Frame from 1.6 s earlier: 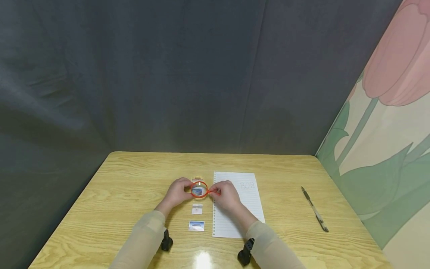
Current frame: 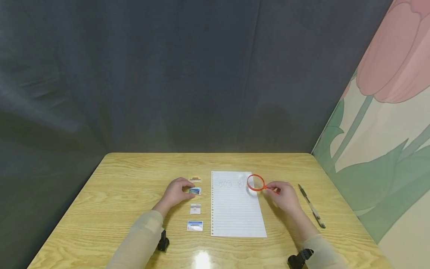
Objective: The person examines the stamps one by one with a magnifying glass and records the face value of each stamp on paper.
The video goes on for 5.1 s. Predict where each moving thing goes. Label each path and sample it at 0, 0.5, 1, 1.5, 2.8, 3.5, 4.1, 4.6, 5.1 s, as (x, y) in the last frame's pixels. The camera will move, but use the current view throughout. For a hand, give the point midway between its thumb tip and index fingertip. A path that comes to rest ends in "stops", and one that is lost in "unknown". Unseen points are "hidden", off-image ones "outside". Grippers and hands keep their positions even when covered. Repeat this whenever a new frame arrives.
black and clear pen: (311, 206) (311, 206) (311, 206) (311, 206) (311, 206) (309, 196) (274, 191) (263, 188) (247, 185)

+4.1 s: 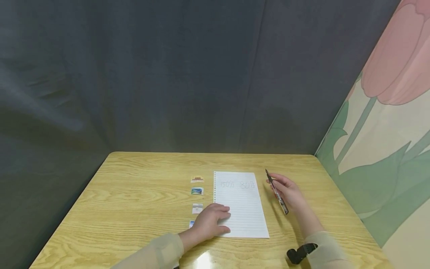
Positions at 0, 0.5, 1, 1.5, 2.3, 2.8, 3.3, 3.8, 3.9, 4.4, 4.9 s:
black and clear pen: (277, 192) (265, 189) (249, 186) (241, 188) (238, 188) (237, 188) (237, 191) (241, 189) (241, 190) (239, 191) (241, 188)
left hand: (235, 222) (229, 222) (226, 223) stops
right hand: (275, 178) (258, 182) (240, 185) (233, 190) (231, 192) (231, 192) (231, 195) (234, 194) (234, 194) (233, 195) (234, 192)

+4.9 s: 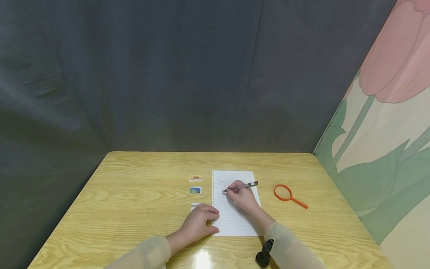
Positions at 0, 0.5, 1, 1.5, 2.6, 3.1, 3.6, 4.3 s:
black and clear pen: (240, 188) (240, 188) (238, 192) (245, 189) (245, 191) (245, 188) (243, 187) (250, 187)
right hand: (233, 191) (233, 191) (232, 196) (238, 194) (238, 196) (239, 192) (237, 190) (243, 192)

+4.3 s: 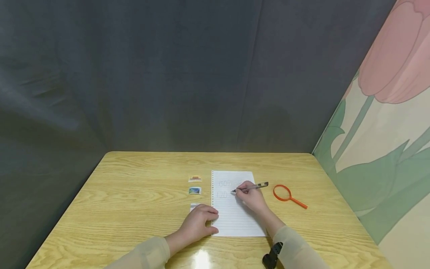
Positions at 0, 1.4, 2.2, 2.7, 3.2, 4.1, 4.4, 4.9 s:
black and clear pen: (249, 188) (250, 189) (246, 192) (247, 189) (252, 192) (262, 190) (267, 193) (255, 205)
right hand: (242, 192) (243, 192) (240, 195) (242, 194) (245, 197) (254, 191) (257, 191) (261, 192)

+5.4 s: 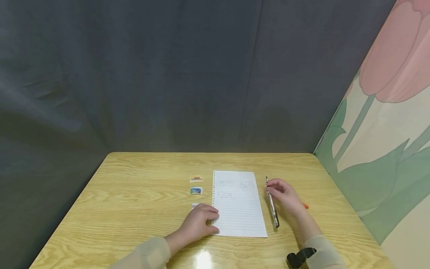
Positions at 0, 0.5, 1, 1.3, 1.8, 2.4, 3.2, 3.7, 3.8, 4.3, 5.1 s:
red magnifying glass: (292, 197) (292, 197) (292, 197) (292, 197) (292, 197) (292, 197) (290, 197) (285, 193) (281, 192) (253, 185) (212, 178)
black and clear pen: (272, 203) (300, 203) (318, 209) (320, 211) stops
left hand: (224, 223) (211, 207) (203, 204) (200, 203) (197, 201) (195, 195) (196, 180) stops
right hand: (273, 187) (297, 186) (311, 193) (314, 197) (315, 197) (301, 197) (299, 201) (294, 197) (290, 196) (264, 189) (224, 181)

